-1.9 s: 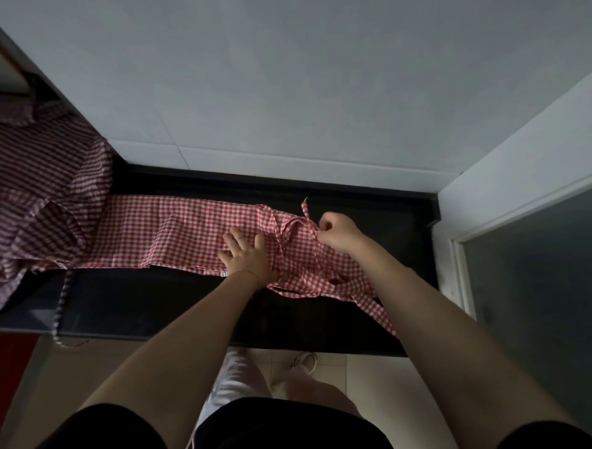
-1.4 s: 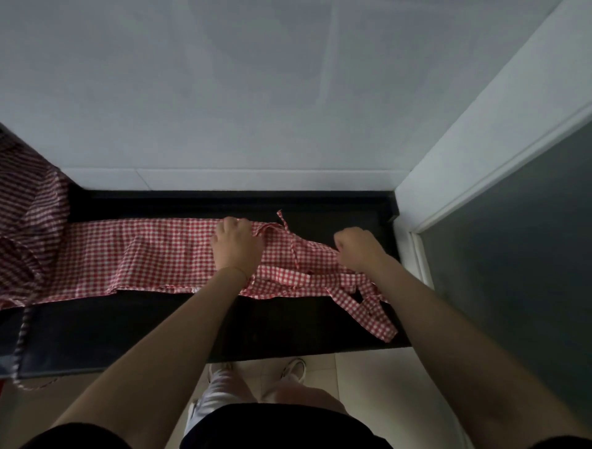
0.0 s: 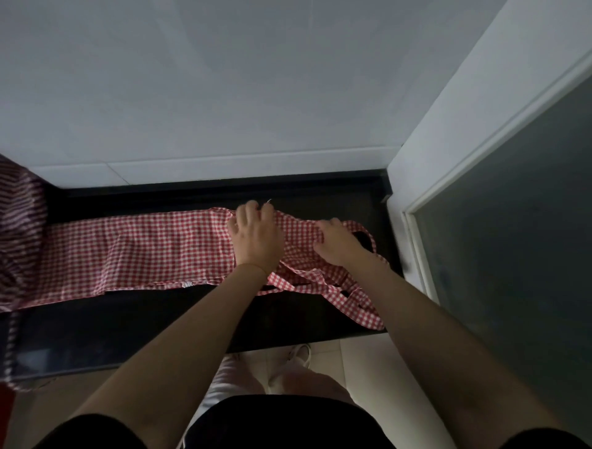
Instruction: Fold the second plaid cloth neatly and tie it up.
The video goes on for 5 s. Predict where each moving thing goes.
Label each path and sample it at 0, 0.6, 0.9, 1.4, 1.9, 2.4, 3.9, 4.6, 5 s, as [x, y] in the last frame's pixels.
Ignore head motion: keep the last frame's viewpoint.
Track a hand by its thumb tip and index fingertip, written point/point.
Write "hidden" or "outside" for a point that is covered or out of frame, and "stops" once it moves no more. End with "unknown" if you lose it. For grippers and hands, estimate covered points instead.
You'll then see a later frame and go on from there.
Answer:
left hand: [273, 226]/[268, 212] [240, 242]/[236, 233] [237, 245]/[231, 230] [233, 255]/[226, 233] [229, 264]/[222, 236] [217, 272]/[221, 253] [211, 273]/[221, 252] [238, 261]/[220, 248] [276, 260]/[246, 241]
right hand: [316, 240]/[316, 226] [317, 231]/[325, 239] [323, 224]/[320, 219] [273, 273]/[287, 240] [322, 222]/[322, 212] [249, 287]/[247, 282] [267, 362]/[277, 356] [317, 271]/[337, 249] [359, 270]/[363, 259]

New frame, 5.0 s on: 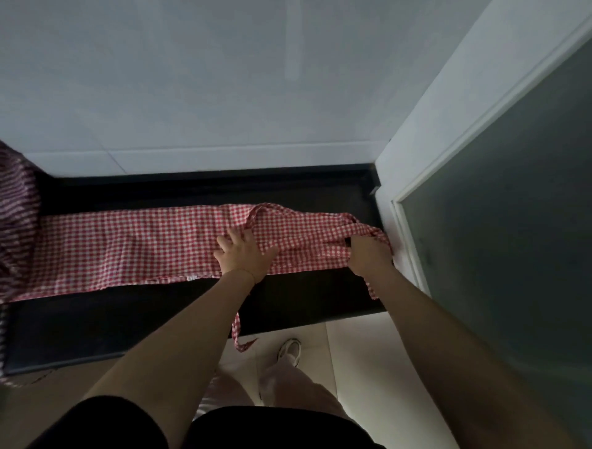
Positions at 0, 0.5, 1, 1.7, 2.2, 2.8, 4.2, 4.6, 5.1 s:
red and white gingham apron: [204, 243] [201, 239] [189, 239] [199, 238] [199, 237] [203, 237] [209, 236] [178, 242] [179, 243]
left hand: [276, 246]/[246, 230] [276, 246]/[236, 228] [278, 266]/[248, 223] [283, 254]/[249, 215] [265, 246]/[239, 220] [290, 240]/[281, 230] [331, 198]/[332, 216] [232, 205]/[243, 225] [234, 232]/[244, 229]
right hand: [353, 254]/[356, 245] [368, 256]/[370, 232] [319, 261]/[322, 210] [334, 229]/[339, 223] [341, 225]/[365, 204] [381, 213]/[381, 196] [328, 212]/[321, 222] [279, 250]/[281, 235] [318, 248]/[323, 240]

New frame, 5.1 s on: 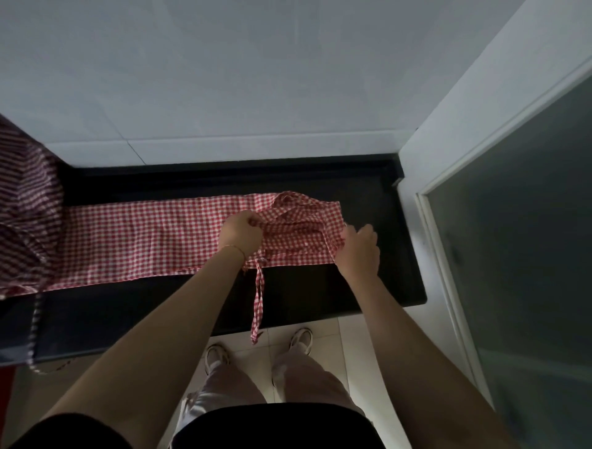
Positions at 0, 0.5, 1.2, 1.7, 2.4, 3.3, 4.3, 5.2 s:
red and white gingham apron: [199, 235] [202, 235] [214, 236] [214, 236] [211, 236] [226, 238] [244, 241] [240, 236]
left hand: [255, 225]/[264, 222] [285, 245]/[294, 213] [261, 218]/[269, 218] [262, 207]/[265, 219] [303, 243]/[297, 211] [315, 238]/[316, 213] [133, 258]/[120, 235] [117, 206]/[119, 189]
right hand: [339, 242]/[344, 234] [334, 225]/[342, 221] [338, 231]/[340, 211] [339, 229]/[341, 210] [342, 220]/[349, 203] [364, 218]/[369, 227] [228, 253]/[230, 226] [178, 252]/[195, 225]

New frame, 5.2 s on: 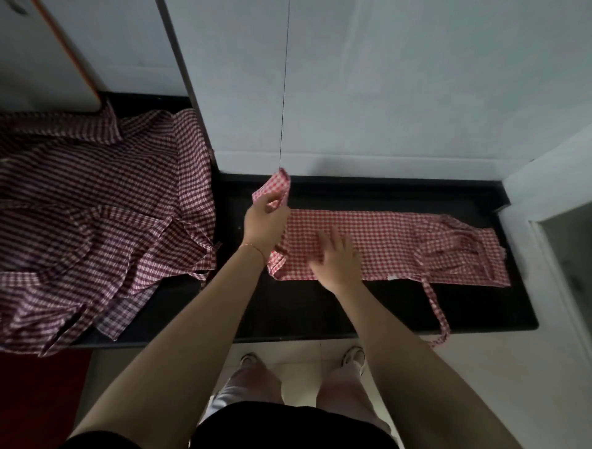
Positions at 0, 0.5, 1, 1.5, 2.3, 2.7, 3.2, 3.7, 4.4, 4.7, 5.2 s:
red and white gingham apron: [379, 245] [364, 230] [390, 227] [387, 235] [401, 242] [403, 249] [415, 241] [442, 194] [411, 253] [419, 251] [404, 256]
left hand: [283, 209]/[282, 194] [394, 213]/[390, 194] [397, 225]/[386, 206] [404, 247]/[386, 220] [388, 247]/[379, 220] [343, 236]/[323, 233] [345, 225]/[348, 229] [361, 178]/[366, 179] [346, 246]/[336, 233] [420, 236]/[409, 212] [436, 270]/[414, 229]
right hand: [307, 256]/[318, 233] [385, 202]/[371, 204] [450, 193]/[442, 196] [447, 218]/[444, 230] [439, 236]/[445, 219] [468, 243]/[472, 242] [483, 237]/[490, 246] [522, 191]/[516, 189] [470, 243]/[468, 247] [456, 228]/[460, 219] [466, 237]/[477, 243]

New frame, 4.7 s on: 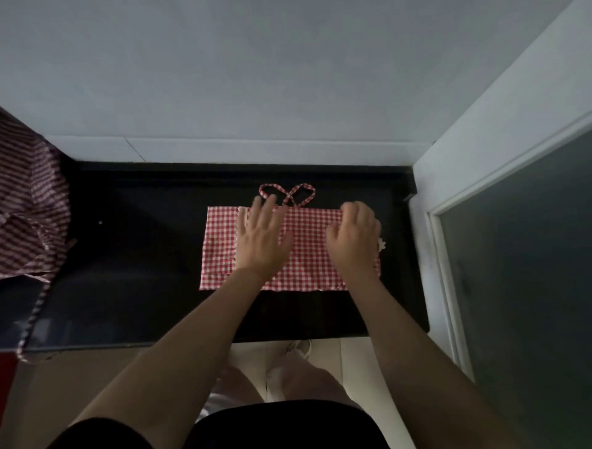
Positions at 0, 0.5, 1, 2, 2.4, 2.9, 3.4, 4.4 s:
red and white gingham apron: [292, 248] [287, 253] [288, 249] [294, 247] [272, 245] [254, 243] stops
left hand: [292, 231]/[284, 204] [316, 268]/[298, 223] [302, 285]/[307, 223] [297, 289]/[302, 221] [254, 226]/[232, 210] [209, 224]/[219, 244] [224, 234]/[220, 246] [276, 264]/[265, 217]
right hand: [336, 222]/[342, 211] [359, 231]/[375, 237] [353, 239]/[369, 237] [351, 229]/[352, 226] [304, 218]/[309, 216] [215, 250]/[239, 225] [272, 226]/[270, 230] [285, 206]/[283, 197]

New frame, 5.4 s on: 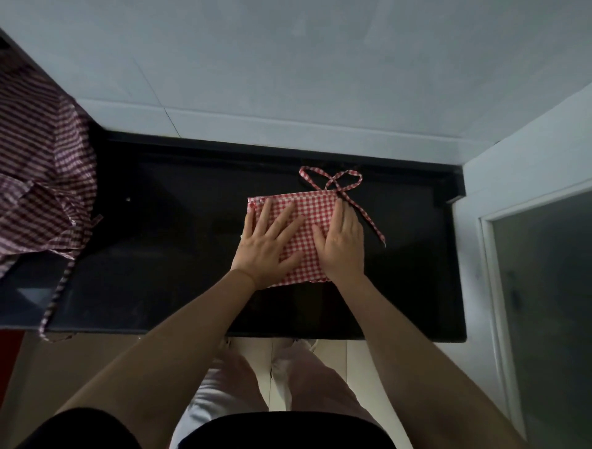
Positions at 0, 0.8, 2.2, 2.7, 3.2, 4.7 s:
red and white gingham apron: [298, 238] [314, 247] [298, 250] [298, 245] [322, 179] [524, 12]
left hand: [304, 249]/[299, 211] [306, 262]/[295, 219] [285, 235]/[284, 239] [289, 224]/[278, 239] [323, 172]/[316, 164] outside
right hand: [317, 225]/[339, 203] [335, 241]/[343, 223] [298, 251]/[303, 241] [289, 257]/[304, 250] [403, 136]/[400, 108] [480, 118]/[478, 140]

